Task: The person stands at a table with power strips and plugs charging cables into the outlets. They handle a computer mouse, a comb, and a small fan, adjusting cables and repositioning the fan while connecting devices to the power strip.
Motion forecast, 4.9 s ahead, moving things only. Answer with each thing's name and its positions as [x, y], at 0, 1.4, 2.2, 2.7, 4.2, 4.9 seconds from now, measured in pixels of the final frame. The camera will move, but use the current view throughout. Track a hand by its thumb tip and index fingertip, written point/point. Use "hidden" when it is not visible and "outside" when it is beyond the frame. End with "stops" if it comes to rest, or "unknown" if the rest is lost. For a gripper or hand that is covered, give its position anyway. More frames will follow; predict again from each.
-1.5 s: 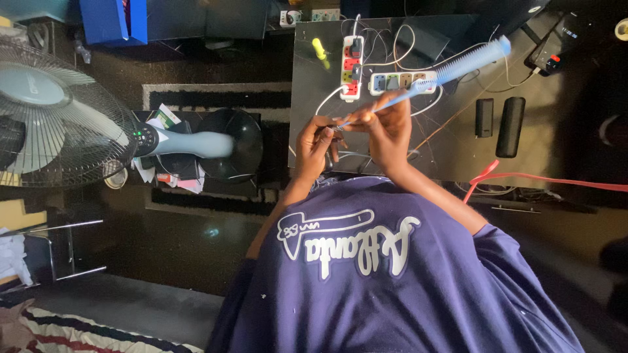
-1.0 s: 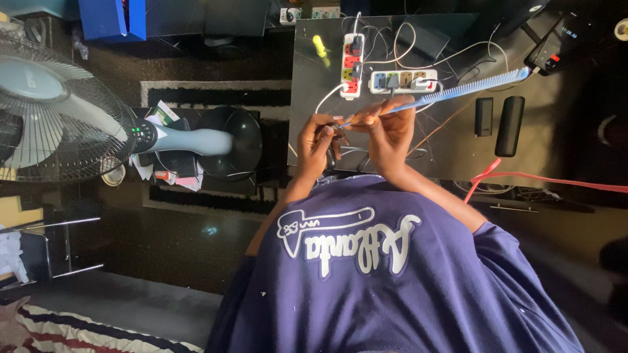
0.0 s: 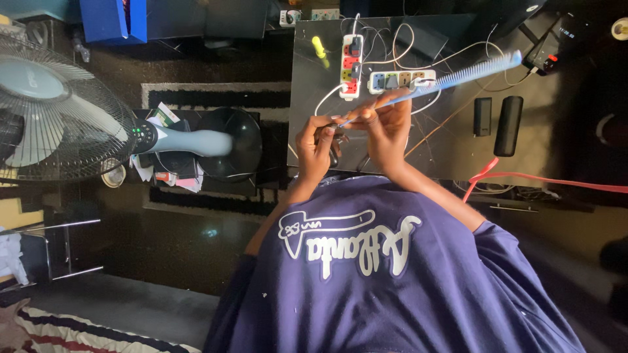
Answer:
blue tail comb: [432, 86] [472, 82] [438, 134] [429, 128] [422, 137] [422, 137]
small black mouse: [333, 153] [340, 151] [365, 146] [374, 140] hidden [383, 140]
small metal-tipped connector: [334, 126] [354, 119] [387, 118] [396, 107] [395, 129] [385, 125]
thin dark charging cable: hidden [364, 160] [388, 164] [392, 159] [387, 157] [385, 158]
left hand: [330, 126]/[336, 121] [353, 118]/[353, 122] [388, 121]/[388, 118] [391, 110]/[396, 105] [384, 134]/[392, 120] [379, 125]/[379, 125]
right hand: [366, 109]/[380, 102] [404, 100]/[411, 88] [420, 142]/[425, 143] [412, 144]/[425, 140] [409, 131]/[405, 144] [410, 122]/[400, 142]

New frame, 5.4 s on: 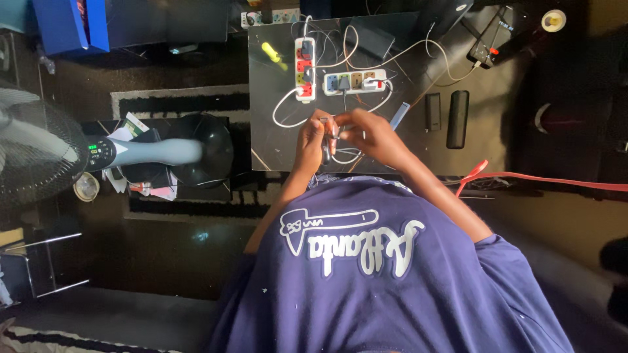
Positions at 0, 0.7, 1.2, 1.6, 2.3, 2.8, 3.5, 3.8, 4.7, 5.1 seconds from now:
small black mouse: [327, 147] [291, 145] [222, 157] [172, 157] [157, 167] [154, 171] [153, 172] [155, 171] [153, 175] [152, 176]
standing fan with pale blue column: [61, 152] [61, 152] [61, 152] [61, 152] [90, 147] [84, 144] [81, 148] [79, 147] [65, 148] [71, 145]
small metal-tipped connector: [325, 122] [267, 139] [201, 155] [151, 160] hidden hidden hidden hidden hidden hidden
thin dark charging cable: [343, 152] [287, 115] hidden hidden [141, 168] [136, 161] [139, 158] [135, 159] [138, 159] [146, 154]
left hand: [316, 121]/[331, 129] [266, 143]/[274, 136] [198, 162]/[202, 145] [149, 167]/[153, 159] [112, 163]/[115, 164] [106, 152]/[109, 154] [110, 149]/[112, 150] [107, 149]/[108, 151] [100, 154]/[101, 156] [102, 150]/[103, 152]
right hand: [343, 136]/[338, 120] [294, 156]/[284, 134] [218, 169]/[210, 157] [166, 160]/[164, 150] [152, 171]/[150, 165] [147, 176]/[148, 170] [146, 177]/[146, 170] [148, 176]/[149, 170] [146, 181]/[145, 174] [144, 184]/[144, 175]

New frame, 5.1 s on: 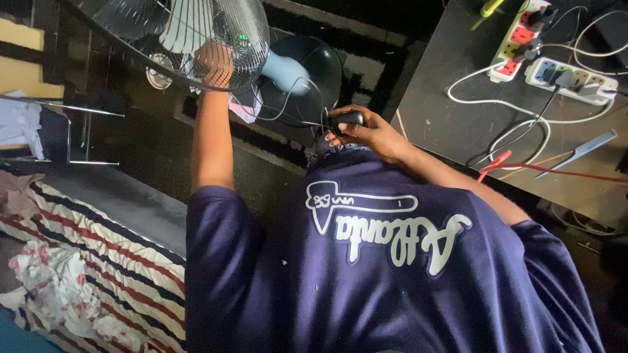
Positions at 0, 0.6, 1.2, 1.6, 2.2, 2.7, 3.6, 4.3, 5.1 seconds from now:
blue tail comb: [577, 153] [577, 153] [577, 153] [577, 153] [577, 153] [577, 153] [577, 153] [577, 153] [541, 118]
small black mouse: [346, 120] [351, 119] [365, 119] [390, 120] [427, 134] outside outside [586, 118] [616, 125]
standing fan with pale blue column: [214, 37] [209, 48] [199, 30] [201, 23] [200, 15] [219, 21] stops
small metal-tipped connector: hidden hidden hidden hidden hidden [314, 80] [581, 86] [551, 79] [553, 70]
thin dark charging cable: [299, 79] [301, 84] [308, 78] [312, 77] [317, 83] [400, 110] hidden [554, 120] [552, 95]
left hand: [226, 51]/[225, 54] [239, 50]/[238, 51] [235, 50]/[233, 52] [234, 50]/[232, 51] [232, 43]/[228, 42] [317, 83]/[319, 79] [577, 99]/[574, 87] [555, 87]/[557, 73] [552, 72]/[573, 50]
right hand: [341, 127]/[330, 113] [346, 126]/[334, 114] [349, 122]/[337, 110] [359, 120]/[346, 107] [376, 126]/[364, 111] [492, 120]/[479, 96] [575, 136]/[577, 110] [521, 114]/[541, 108] [513, 118]/[513, 110]

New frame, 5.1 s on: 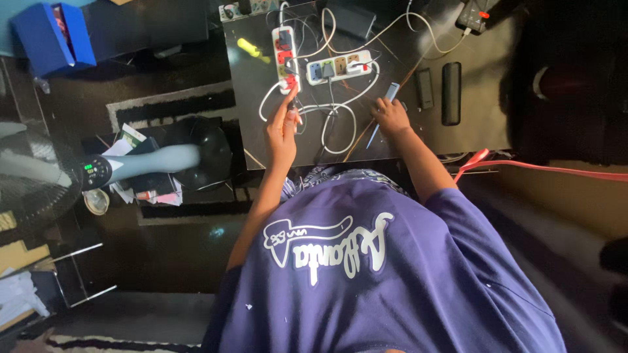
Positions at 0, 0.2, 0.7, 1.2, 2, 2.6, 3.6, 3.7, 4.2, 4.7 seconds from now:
blue tail comb: [383, 113] [384, 111] [362, 93] [330, 121] [340, 170] [340, 172] [352, 161] [354, 160] [359, 123] [349, 147]
small metal-tipped connector: [292, 107] [287, 106] [283, 100] [296, 104] [295, 121] [297, 124] [308, 136] [308, 136] [293, 117] [291, 121]
left hand: [292, 109]/[296, 88] [287, 110]/[290, 89] [283, 107]/[280, 86] [290, 106]/[300, 109] [302, 109]/[299, 128] [301, 109]/[297, 128] [313, 115]/[302, 130] [313, 115]/[303, 130] [276, 103]/[295, 124] [271, 110]/[294, 123]
right hand: [376, 117]/[373, 110] [378, 117]/[374, 114] [370, 92]/[372, 89] [339, 103]/[333, 95] [321, 145]/[305, 132] [324, 145]/[306, 128] [324, 145]/[314, 138] [327, 143]/[314, 139] [335, 107]/[327, 105] [327, 115]/[315, 117]

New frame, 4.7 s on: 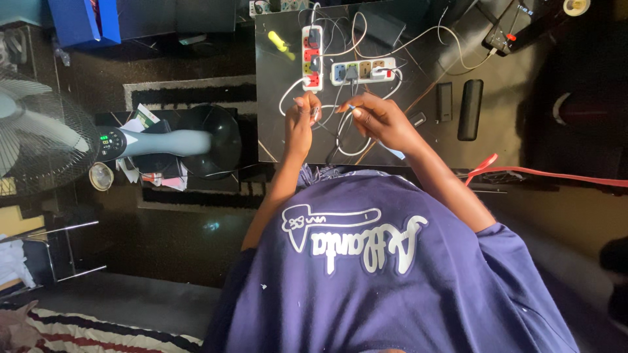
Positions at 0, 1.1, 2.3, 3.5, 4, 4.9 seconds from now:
blue tail comb: [378, 137] [418, 108] [432, 119] stops
small metal-tipped connector: [314, 113] [300, 97] [330, 116] [332, 124] stops
thin dark charging cable: hidden [327, 122] [348, 108] [349, 113] stops
left hand: [297, 99]/[315, 116] [298, 99]/[306, 108] [331, 117]/[334, 119] [330, 124]/[335, 119] stops
right hand: [352, 110]/[340, 110] [413, 97]/[412, 87] [353, 124]/[355, 117] [350, 137]/[353, 126] stops

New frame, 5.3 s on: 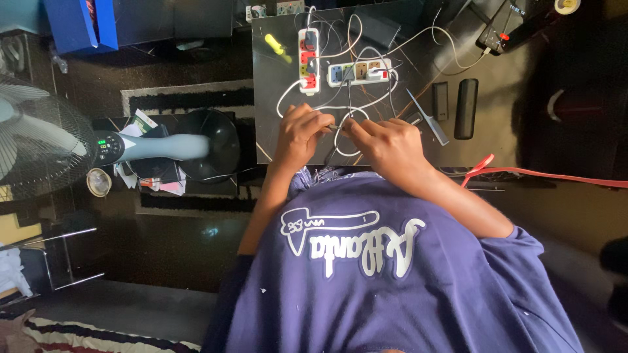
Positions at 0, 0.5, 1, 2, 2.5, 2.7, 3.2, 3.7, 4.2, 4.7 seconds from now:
small metal-tipped connector: [330, 126] [332, 126] [328, 125] [333, 132] [327, 126] [329, 120] [333, 119] [335, 114] [333, 116] [336, 122]
left hand: [327, 124]/[330, 121] [331, 125]/[332, 120] [327, 124]/[330, 121] [331, 129]/[335, 132] [326, 124]/[328, 126] [329, 118]/[332, 115] [327, 117]/[332, 113] [326, 116]/[334, 112] [332, 117]/[334, 112] [330, 122]/[336, 119]
right hand: [353, 138]/[349, 125] [346, 135]/[355, 133] [348, 137]/[348, 128] [355, 139]/[357, 132] [351, 135]/[350, 126] [345, 135]/[353, 120] [348, 129]/[353, 122] [352, 126]/[351, 117] [347, 126]/[353, 116] [353, 128]/[351, 120]

